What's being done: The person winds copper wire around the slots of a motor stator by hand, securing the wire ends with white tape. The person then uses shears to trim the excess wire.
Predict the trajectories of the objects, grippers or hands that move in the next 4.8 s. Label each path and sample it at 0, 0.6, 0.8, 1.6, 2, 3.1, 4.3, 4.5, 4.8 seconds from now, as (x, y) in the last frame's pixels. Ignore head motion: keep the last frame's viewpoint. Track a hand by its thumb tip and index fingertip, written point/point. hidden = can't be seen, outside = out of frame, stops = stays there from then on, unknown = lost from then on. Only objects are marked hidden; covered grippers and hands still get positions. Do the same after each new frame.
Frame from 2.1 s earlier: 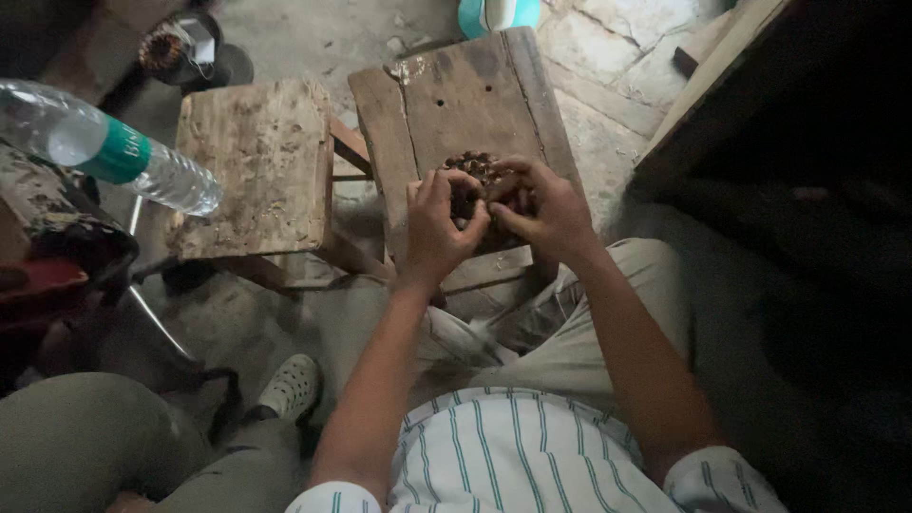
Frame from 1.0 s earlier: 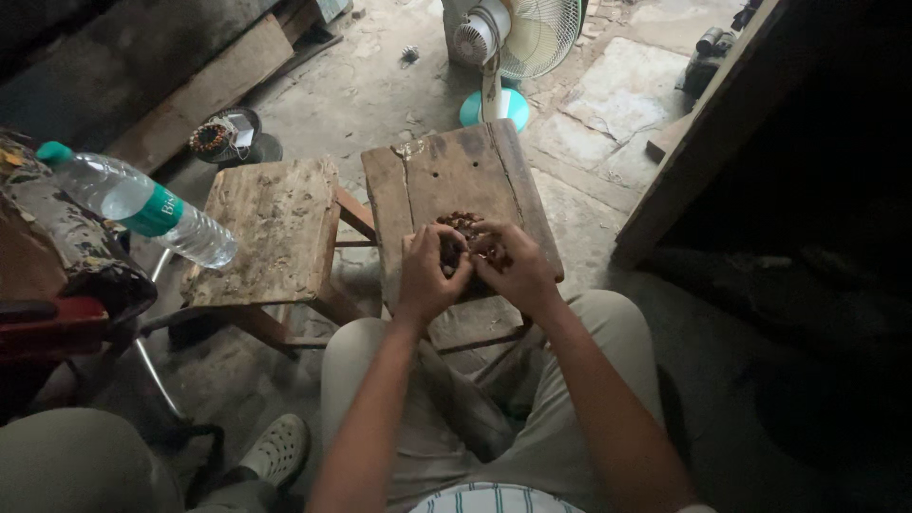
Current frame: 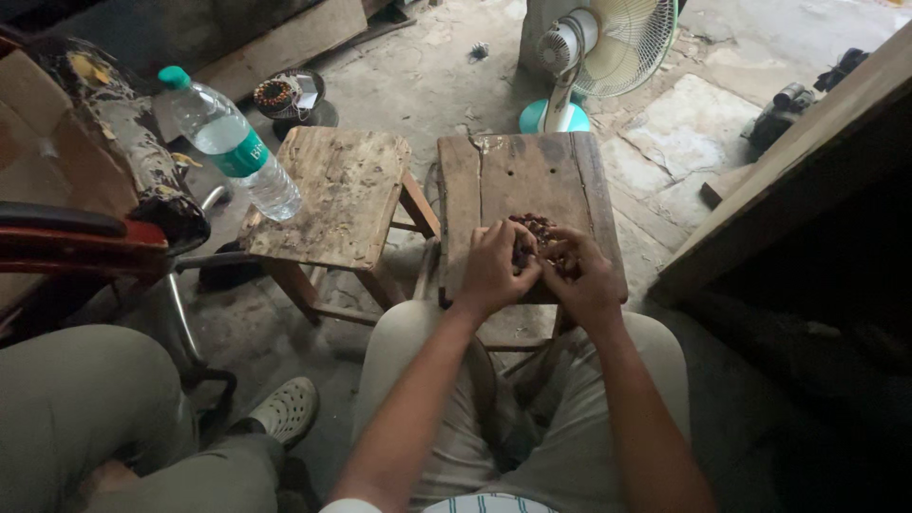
left hand: (533, 260)/(524, 240) (534, 258)/(520, 240) (534, 258)/(518, 240) (531, 254)/(514, 235) (530, 255)/(513, 237) (522, 253)/(510, 237) (540, 246)/(530, 239) (538, 242)/(526, 239) (533, 237)/(523, 238)
right hand: (543, 264)/(554, 231) (543, 261)/(555, 230) (550, 256)/(550, 237) (543, 266)/(547, 250) (537, 270)/(543, 256) (546, 262)/(552, 254) (555, 245)/(561, 242) (554, 250)/(557, 246) (549, 256)/(555, 252)

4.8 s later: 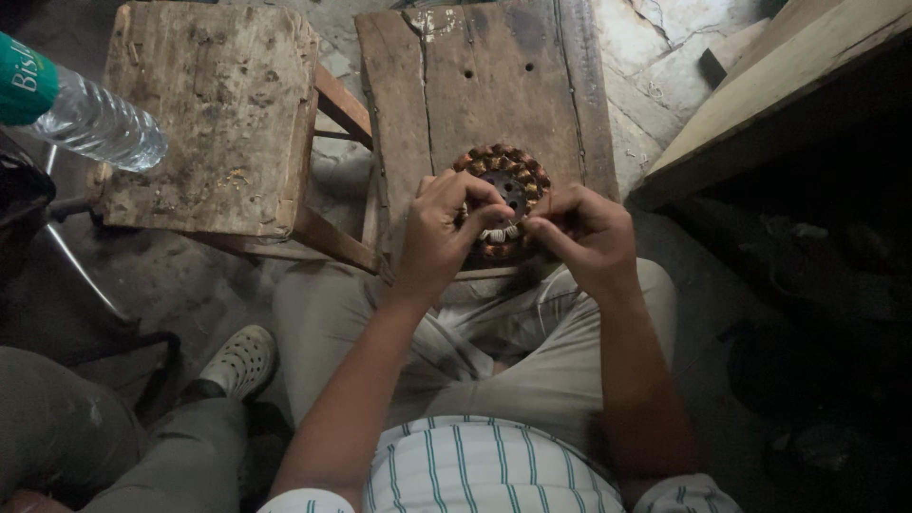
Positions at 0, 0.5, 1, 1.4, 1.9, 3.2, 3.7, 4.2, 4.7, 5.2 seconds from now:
white binding thread: (519, 221) (507, 212) (510, 207) (513, 207) (512, 209) (511, 226) (507, 233) (505, 233) (506, 230) (513, 221)
left hand: (510, 210)/(496, 207) (505, 202)/(489, 192) (504, 200)/(484, 188) (502, 199)/(484, 184) (496, 194)/(479, 182) (501, 211)/(482, 198) (500, 215)/(478, 196) (500, 220)/(478, 201) (495, 214)/(475, 199) (508, 220)/(496, 196)
right hand: (531, 224)/(539, 220) (514, 222)/(522, 207) (524, 209)/(531, 202) (525, 206)/(537, 199) (535, 205)/(544, 208) (523, 232)/(537, 228) (518, 251)/(529, 240) (520, 255)/(539, 254) (526, 242)/(539, 242) (533, 230)/(544, 237)

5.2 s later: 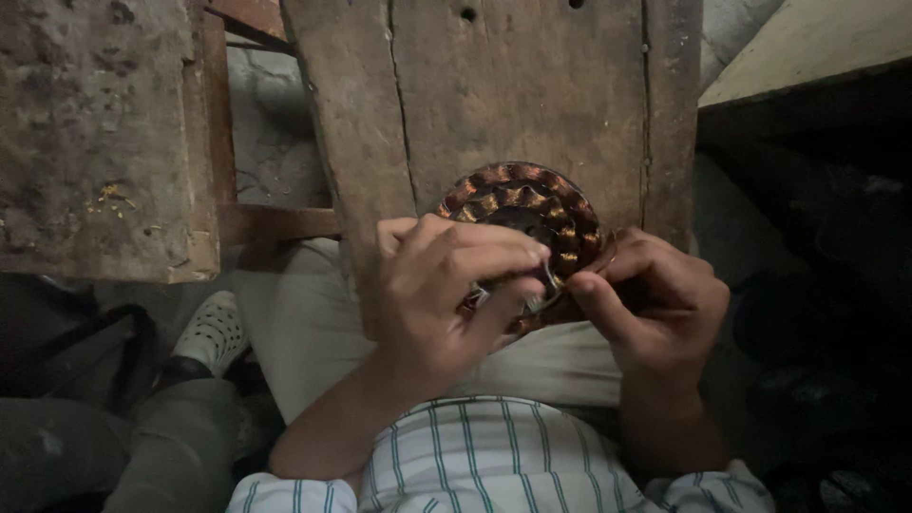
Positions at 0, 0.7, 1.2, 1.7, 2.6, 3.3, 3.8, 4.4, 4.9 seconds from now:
white binding thread: (550, 275) (555, 288) (553, 291) (540, 289) (527, 294) (542, 292) (535, 299) (553, 304) (568, 335)
left hand: (544, 291)/(528, 257) (548, 302)/(529, 264) (540, 299)/(518, 265) (545, 294)/(499, 283) (536, 283)/(488, 284) (531, 292)/(493, 294) (536, 289)/(491, 292) (534, 295)/(489, 288) (550, 329)/(520, 327)
right hand: (577, 275)/(592, 285) (583, 267)/(591, 282) (561, 278)/(576, 290) (540, 289)/(563, 289) (534, 285)/(560, 288) (557, 273)/(580, 288) (543, 283)/(567, 288) (573, 268)/(583, 262) (582, 326)/(590, 302)

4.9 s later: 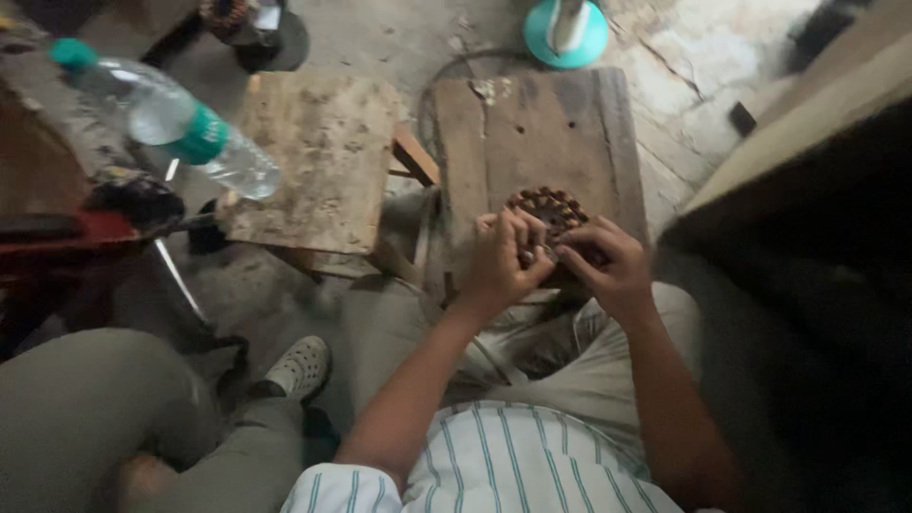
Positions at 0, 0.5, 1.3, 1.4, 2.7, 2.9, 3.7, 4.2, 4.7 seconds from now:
white binding thread: (551, 254) (554, 274) hidden hidden hidden (557, 257) (519, 256) (504, 236) (505, 233)
left hand: (542, 250)/(523, 238) (544, 277)/(525, 260) (572, 287)/(558, 267) (571, 284)/(558, 271) (545, 261)/(541, 255) (546, 260)/(538, 254) (506, 229)/(504, 233) (469, 207)/(492, 220) (467, 206)/(490, 217)
right hand: (560, 251)/(563, 238) (566, 268)/(567, 257) (578, 271)/(578, 267) (579, 270)/(579, 267) (576, 244)/(571, 239) (578, 250)/(573, 240) (584, 239)/(579, 233) (589, 230)/(586, 224) (590, 227)/(585, 224)

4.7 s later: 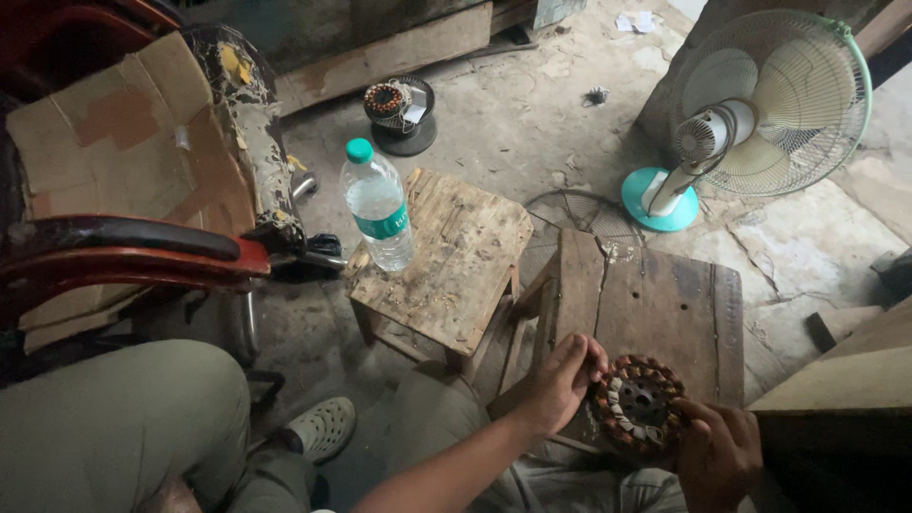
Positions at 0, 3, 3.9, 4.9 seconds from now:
white binding thread: (606, 379) hidden hidden (586, 425)
left hand: (576, 338)/(594, 357) outside outside (552, 469)/(561, 481)
right hand: (698, 410)/(685, 401) (667, 403)/(703, 385) (726, 463)/(695, 456) outside

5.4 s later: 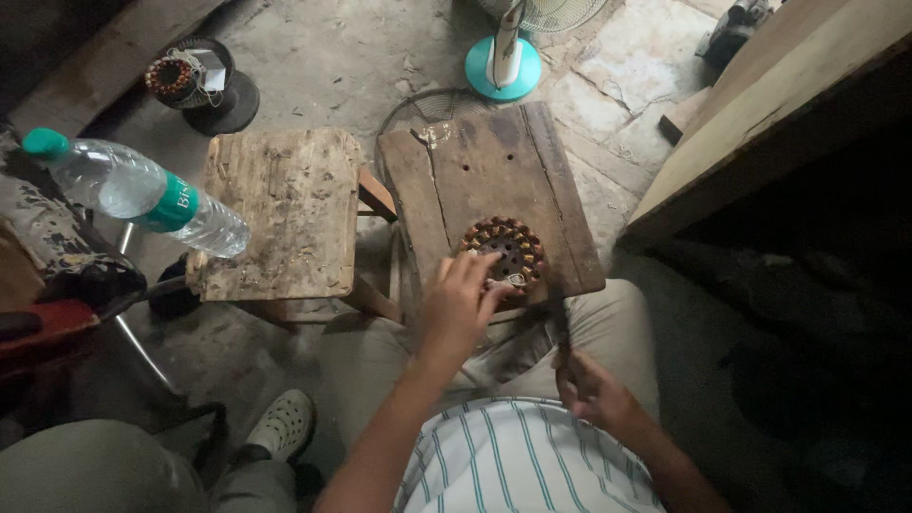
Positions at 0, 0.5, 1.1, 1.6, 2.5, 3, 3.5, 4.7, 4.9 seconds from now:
large metal shears: (563, 339) (558, 354) (555, 371) (538, 318) (528, 335) (595, 299) (534, 150) (503, 37) (501, 43)
white binding thread: (491, 287) (503, 279) (500, 285) (498, 279) (477, 272) (479, 269) hidden hidden hidden
left hand: (514, 288)/(495, 253) (504, 281)/(488, 280) (498, 274)/(480, 288) (501, 287)/(494, 286) (469, 271)/(471, 279) (472, 271)/(476, 272) (462, 211)/(464, 215) (473, 65)/(470, 68) (460, 60)/(463, 63)
right hand: (564, 405)/(561, 359) (632, 389)/(557, 405) (626, 379)/(566, 408) (611, 342)/(540, 364) (578, 374)/(539, 381) (581, 334)/(597, 322) (527, 205)/(539, 182) (483, 82)/(505, 61) (479, 88)/(507, 61)

